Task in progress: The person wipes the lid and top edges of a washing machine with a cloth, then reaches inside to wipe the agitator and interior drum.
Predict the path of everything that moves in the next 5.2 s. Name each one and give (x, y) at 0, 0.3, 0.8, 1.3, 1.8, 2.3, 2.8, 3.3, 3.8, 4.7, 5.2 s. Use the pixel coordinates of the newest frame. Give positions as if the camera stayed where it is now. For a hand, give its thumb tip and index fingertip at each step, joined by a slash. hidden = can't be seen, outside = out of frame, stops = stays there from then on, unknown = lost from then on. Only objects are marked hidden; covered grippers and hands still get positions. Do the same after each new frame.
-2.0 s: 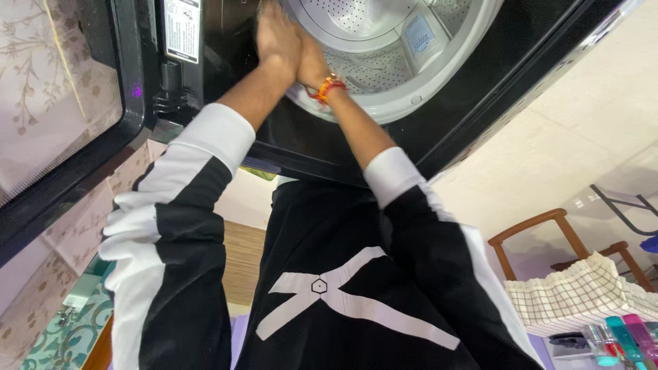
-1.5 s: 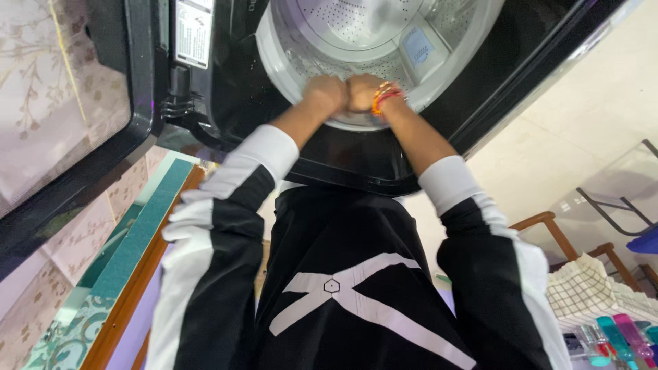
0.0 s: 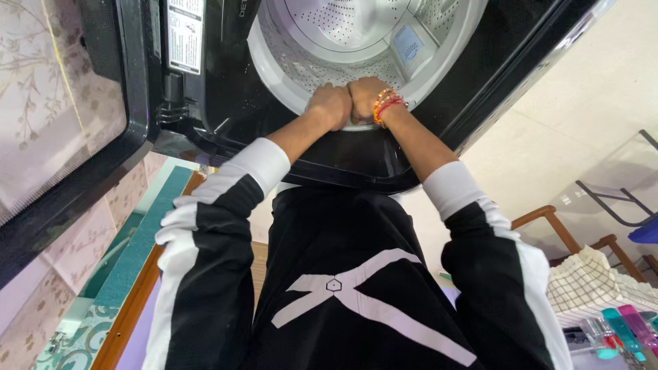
grey-beige knitted cloth: (351, 111) (260, 31) (377, 111) (263, 41) (336, 97) (262, 40) (263, 36) (298, 96) (260, 25) (312, 97) (271, 15)
left hand: (336, 119)/(339, 101) (285, 56)/(278, 29) (367, 113)/(369, 92) (283, 52)/(282, 40) (331, 102)/(326, 93) (292, 66)/(289, 45) (292, 58)/(287, 33) (324, 102)/(321, 91) (280, 61)/(280, 28) (307, 97)/(303, 78) (281, 47)/(282, 22)
right hand: (358, 122)/(357, 100) (277, 61)/(283, 37) (388, 102)/(383, 94) (267, 52)/(278, 34) (333, 103)/(335, 85) (277, 64)/(284, 32) (277, 60)/(285, 26) (328, 107)/(332, 88) (279, 55)/(281, 36) (308, 100)/(306, 71) (276, 47)/(281, 31)

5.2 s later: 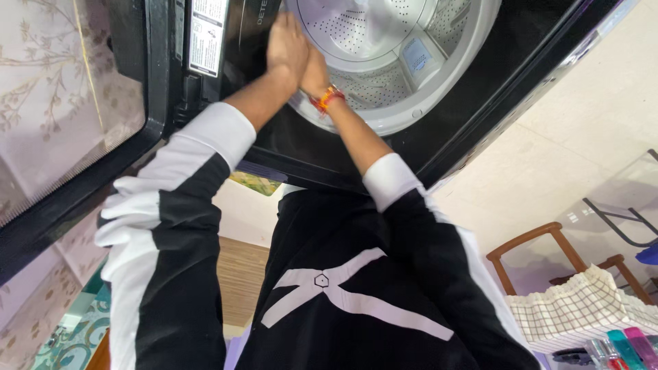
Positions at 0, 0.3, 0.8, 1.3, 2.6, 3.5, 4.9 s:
grey-beige knitted cloth: (285, 23) (318, 101) (281, 23) (356, 109) (277, 47) (371, 105) (370, 120)
left hand: (292, 54)/(294, 30) (316, 99)/(313, 78) (294, 55)/(294, 30) (346, 123)/(345, 105) (307, 73)/(305, 56) (359, 114)/(360, 108) (351, 121)/(356, 113)
right hand: (288, 53)/(293, 39) (314, 99)/(314, 78) (287, 59)/(293, 35) (357, 121)/(356, 104) (294, 77)/(301, 60) (379, 108)/(373, 95) (378, 118)/(374, 107)

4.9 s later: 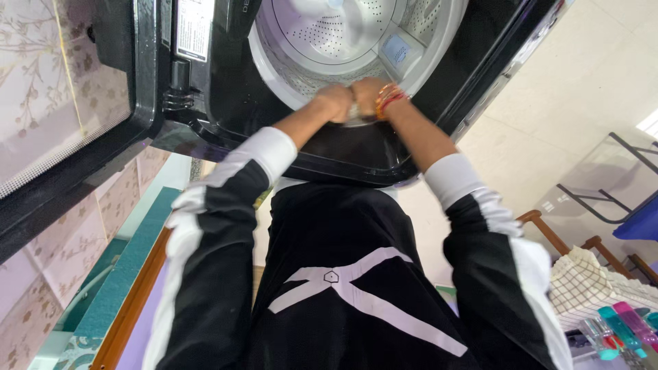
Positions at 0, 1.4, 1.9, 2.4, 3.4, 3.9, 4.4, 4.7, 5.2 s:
grey-beige knitted cloth: (355, 111) (346, 108) (377, 86) (390, 100) (373, 99) (391, 83) (394, 69) (399, 52) (403, 28)
left hand: (335, 113)/(340, 106) (342, 97)/(349, 88) (369, 98)/(367, 87) (384, 106)/(371, 91) (380, 104)/(368, 105) (388, 95)/(380, 97) (391, 81)/(382, 85) (392, 62)/(385, 63) (397, 37)/(392, 37)
right hand: (362, 107)/(357, 97) (355, 111)/(357, 85) (377, 82)/(380, 70) (408, 105)/(393, 85) (396, 105)/(380, 89) (410, 80)/(384, 72) (408, 57)/(383, 67) (412, 37)/(390, 47) (416, 14)/(403, 12)

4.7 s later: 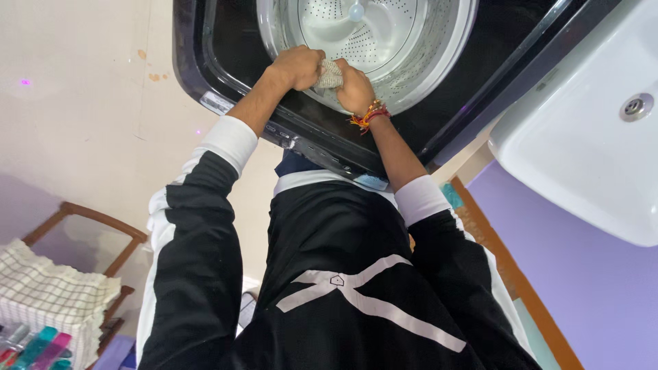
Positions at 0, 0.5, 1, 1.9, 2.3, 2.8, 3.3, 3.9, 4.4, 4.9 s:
grey-beige knitted cloth: (329, 75) (341, 79) (314, 96) (355, 114) (307, 88) (366, 111) (299, 86) (306, 87) (348, 108) (328, 100)
left hand: (321, 69)/(318, 62) (336, 74)/(334, 69) (309, 91)/(305, 85) (343, 114)/(346, 105) (306, 90)/(297, 77) (357, 113)/(353, 106) (293, 77)/(295, 64) (302, 86)/(303, 76) (342, 102)/(340, 101) (320, 92)/(319, 91)
right hand: (340, 86)/(334, 65) (350, 90)/(351, 78) (313, 94)/(318, 93) (355, 117)/(360, 111) (304, 93)/(309, 82) (375, 117)/(369, 101) (301, 95)/(311, 76) (302, 94)/(305, 82) (356, 113)/(352, 104) (343, 100)/(337, 89)

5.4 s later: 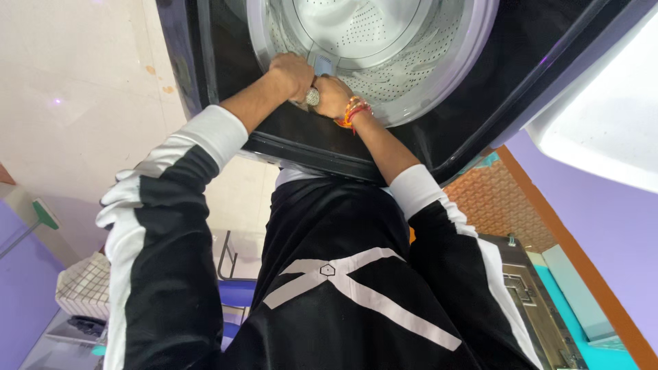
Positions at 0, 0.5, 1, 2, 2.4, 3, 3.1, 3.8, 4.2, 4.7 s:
grey-beige knitted cloth: (311, 98) (364, 106) (373, 110) (406, 102) (331, 100) (370, 101) (356, 102) (406, 91) (389, 112) (397, 115)
left hand: (297, 99)/(298, 83) (349, 108)/(360, 98) (358, 105)/(358, 103) (389, 103)/(393, 95) (311, 108)/(313, 100) (358, 102)/(360, 96) (347, 103)/(348, 96) (398, 96)/(395, 90) (385, 97)/(372, 87) (392, 105)/(379, 107)
right hand: (314, 107)/(310, 90) (370, 114)/(364, 95) (372, 105)/(376, 101) (410, 86)/(409, 78) (326, 109)/(324, 92) (377, 101)/(383, 93) (366, 104)/(371, 97) (416, 90)/(409, 76) (402, 131)/(387, 97) (407, 118)/(394, 102)

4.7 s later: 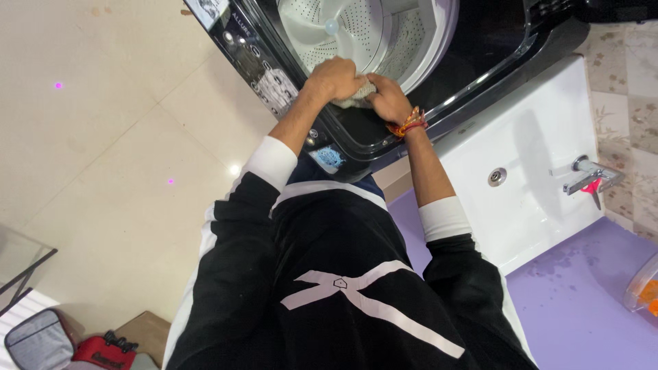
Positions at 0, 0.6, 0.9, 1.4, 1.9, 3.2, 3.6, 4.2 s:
grey-beige knitted cloth: (359, 92) (366, 88) (363, 93) (366, 62) (370, 96) (385, 101) (400, 87) (431, 3)
left hand: (363, 77)/(345, 81) (351, 103)/(352, 69) (349, 101)/(349, 78) (360, 71)/(355, 53) (361, 102)/(360, 91) (381, 101)/(378, 101) (400, 87)/(395, 86) (433, 20)/(422, 8)
right hand: (368, 97)/(362, 80) (360, 100)/(359, 80) (363, 102)/(356, 85) (383, 64)/(371, 56) (383, 92)/(365, 89) (392, 92)/(385, 84) (402, 81)/(398, 69) (409, 24)/(412, 15)

